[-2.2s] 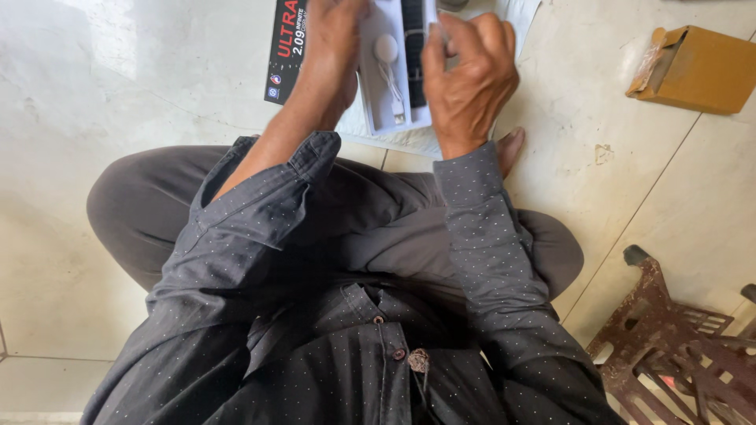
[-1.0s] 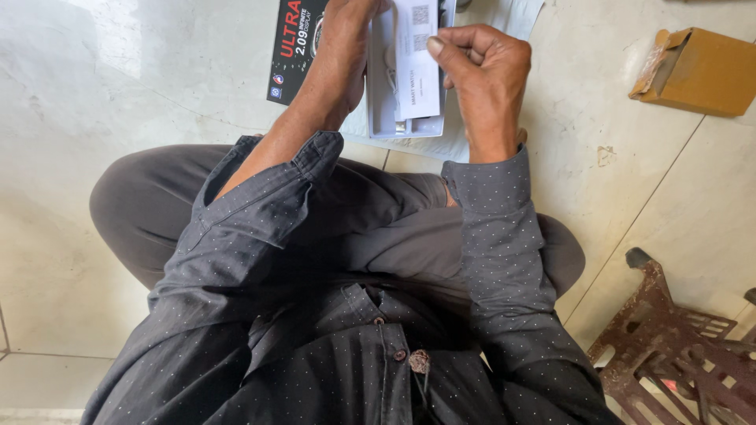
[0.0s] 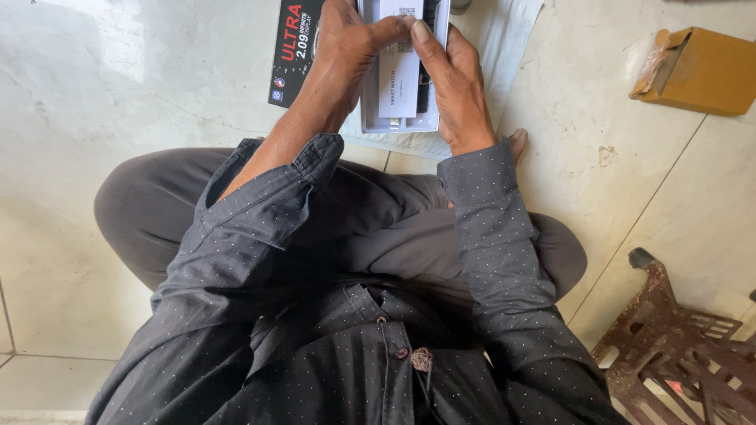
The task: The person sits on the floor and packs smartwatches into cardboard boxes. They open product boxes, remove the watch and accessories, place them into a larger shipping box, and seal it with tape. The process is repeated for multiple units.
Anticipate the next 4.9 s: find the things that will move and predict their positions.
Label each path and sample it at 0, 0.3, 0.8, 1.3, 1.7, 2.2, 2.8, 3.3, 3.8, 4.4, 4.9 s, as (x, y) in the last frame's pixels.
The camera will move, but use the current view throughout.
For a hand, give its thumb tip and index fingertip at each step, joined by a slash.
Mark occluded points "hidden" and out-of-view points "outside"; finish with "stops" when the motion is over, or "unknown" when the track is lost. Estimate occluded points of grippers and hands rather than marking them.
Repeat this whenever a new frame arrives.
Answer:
white smartwatch box tray: (402, 57) (417, 51) (461, 48) (444, 76) (440, 80) (449, 80) (465, 83) (450, 92) (424, 104) (438, 124) hidden
white instruction leaflet: (399, 54) (416, 54) (456, 51) (422, 89) (416, 92) hidden hidden hidden hidden hidden hidden
black ULTRA smartwatch box lid: (300, 41) (300, 41) (311, 35) (400, 35) (429, 59) (459, 69) (486, 66) (478, 74) (493, 56) (478, 84) (472, 61)
left hand: (403, 24)/(391, 2) outside (343, 64)/outside (404, 56)/outside (434, 67)/(417, 3) (453, 95)/outside (452, 99)/outside (407, 140)/(502, 9) (446, 112)/(499, 8) (438, 151)/(516, 37) (441, 118)/(514, 31)
right hand: (424, 28)/(405, 25) (439, 24)/(424, 20) (486, 42)/(465, 29) (451, 89)/(435, 75) (441, 87)/(429, 76) (459, 93)/(442, 81) (480, 87)/(457, 59) (461, 122)/(458, 60) (515, 128)/(457, 96) (512, 122)/(482, 78) (474, 92)/(485, 48)

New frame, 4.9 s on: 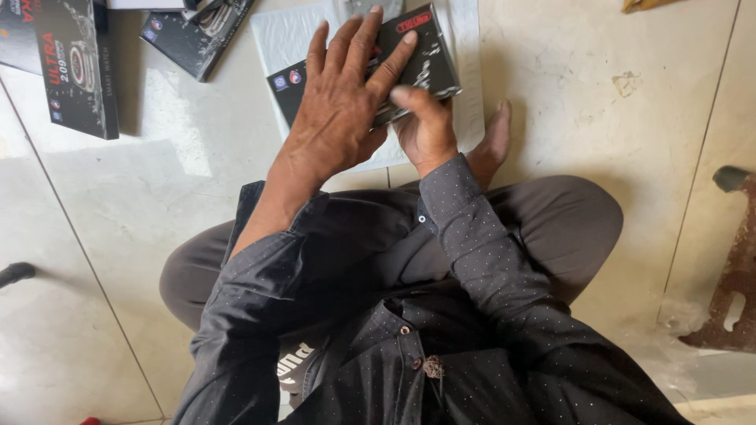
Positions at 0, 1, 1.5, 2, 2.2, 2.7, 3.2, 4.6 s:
black ULTRA smartwatch box lid: (364, 77) (338, 142) (303, 114) (299, 148) (261, 135) (261, 135) (261, 135) (343, 90)
brown cardboard shipping box: hidden hidden hidden hidden outside (383, 105) (398, 98) (264, 100)
left hand: (389, 127)/(407, 27) (357, 111)/(341, 96) (354, 109)/(329, 82) (379, 144)/(358, 115) (368, 91)/(320, 25) (373, 119)/(352, 102) (361, 110)/(353, 77) (196, 67)/(199, 79)
right hand: (403, 93)/(407, 46) (390, 79)/(390, 67) (425, 45)/(444, 26) unknown

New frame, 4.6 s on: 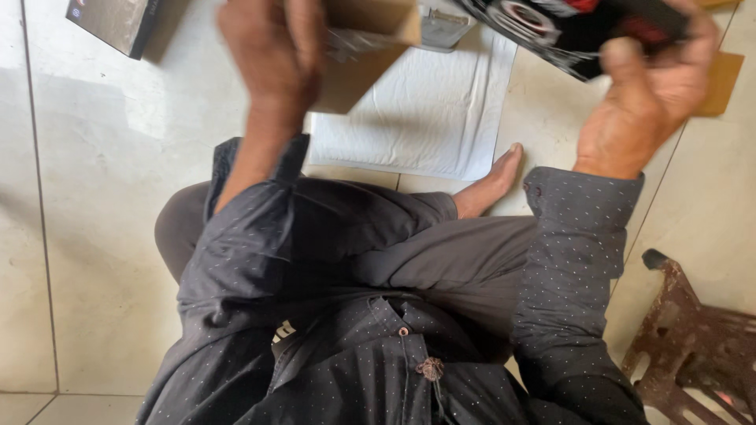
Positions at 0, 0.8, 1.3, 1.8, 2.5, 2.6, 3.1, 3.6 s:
black ULTRA smartwatch box lid: (567, 24) (545, 30) (433, 7) (437, 42) (440, 74) (433, 74) hidden hidden
brown cardboard shipping box: (354, 47) (406, 72) (392, 74) (429, 102) (409, 122) (403, 121) (402, 118) (401, 143)
left hand: outside/(296, 3) (425, 36)/(422, 37) outside (418, 24)/(414, 22) (400, 30)/(399, 36) (397, 35)/(397, 39) (394, 52)/(396, 51) (411, 72)/(400, 65)
right hand: (608, 48)/(665, 10) (521, 48)/(547, 1) (411, 68)/outside (464, 43)/(483, 28) (458, 50)/(439, 50) (445, 60)/(432, 56) (434, 66)/(430, 53) (426, 67)/(423, 74)

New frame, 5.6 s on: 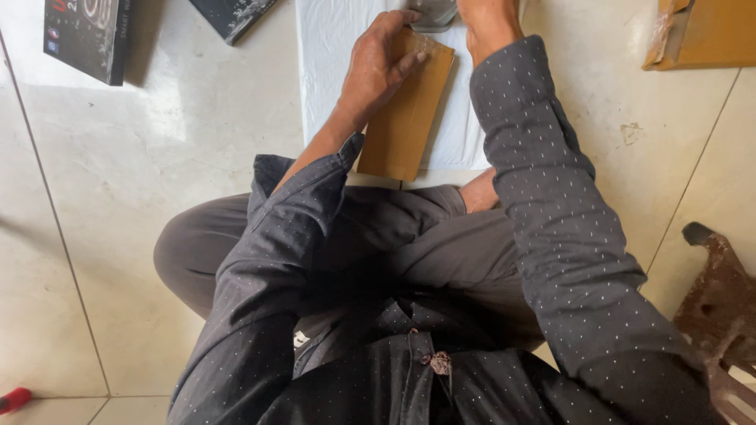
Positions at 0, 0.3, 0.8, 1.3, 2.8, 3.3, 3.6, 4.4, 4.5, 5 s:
brown cardboard shipping box: (405, 109) (396, 110) (378, 111) (404, 79) (437, 99) (416, 96) (422, 98) (433, 113) (431, 94) (429, 86)
strip of clear tape: hidden (426, 37) (409, 42) (443, 59) (440, 89) (415, 67) (423, 54) hidden hidden hidden
left hand: (420, 56)/(414, 16) (414, 56)/(406, 22) (394, 59)/(382, 24) (409, 49)/(386, 36) (435, 111)/(446, 54) (408, 94)/(384, 13) (414, 87)/(412, 46) (406, 60)/(383, 73) (386, 45)/(377, 66) (387, 41)/(352, 14)

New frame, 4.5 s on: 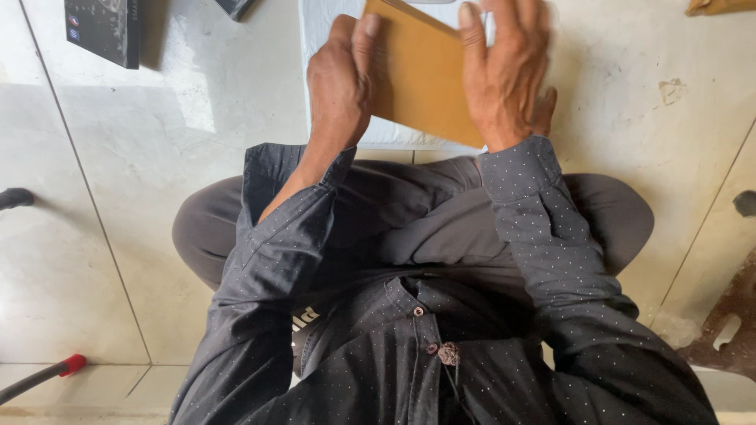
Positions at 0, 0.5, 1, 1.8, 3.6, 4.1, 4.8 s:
brown cardboard shipping box: (423, 73) (420, 64) (415, 68) (430, 18) hidden hidden hidden
left hand: (367, 24)/(365, 47) (369, 19)/outside (348, 5)/(339, 3) (372, 29)/outside outside (317, 22)/(303, 6) (375, 97)/(367, 91)
right hand: (460, 17)/(476, 0) (487, 1)/(491, 3) (490, 1)/(494, 6) (526, 0)/outside (404, 68)/(404, 65) (398, 71)/(400, 67) (404, 61)/(407, 58)

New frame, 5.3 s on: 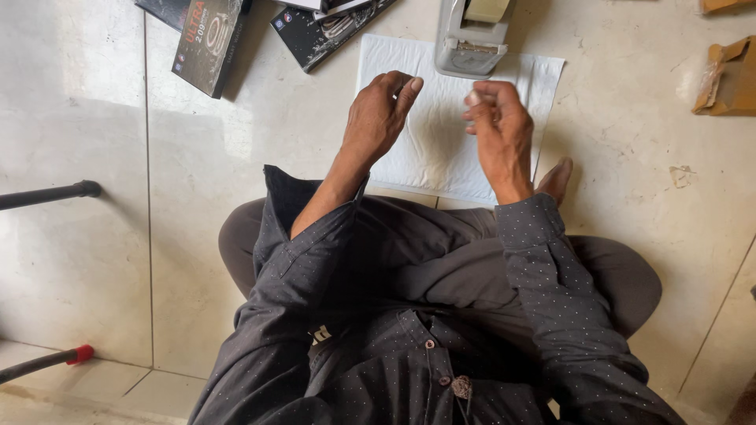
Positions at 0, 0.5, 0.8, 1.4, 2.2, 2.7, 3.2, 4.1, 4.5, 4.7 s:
black smartwatch box with white back: (304, 4) hidden hidden hidden hidden hidden hidden (437, 100) stops
left hand: (419, 81)/(410, 85) (428, 108)/(409, 94) (427, 109)/(407, 92) (426, 111)/(405, 92) (401, 86)/(389, 58) unknown
right hand: (473, 99)/(474, 90) (489, 89)/(486, 81) (472, 96)/(472, 89) (467, 100)/(464, 96) (465, 106)/(463, 102) (474, 113)/(474, 109) (434, 123)/(458, 87) (423, 129)/(457, 81) (427, 132)/(468, 75) (427, 129)/(457, 74)

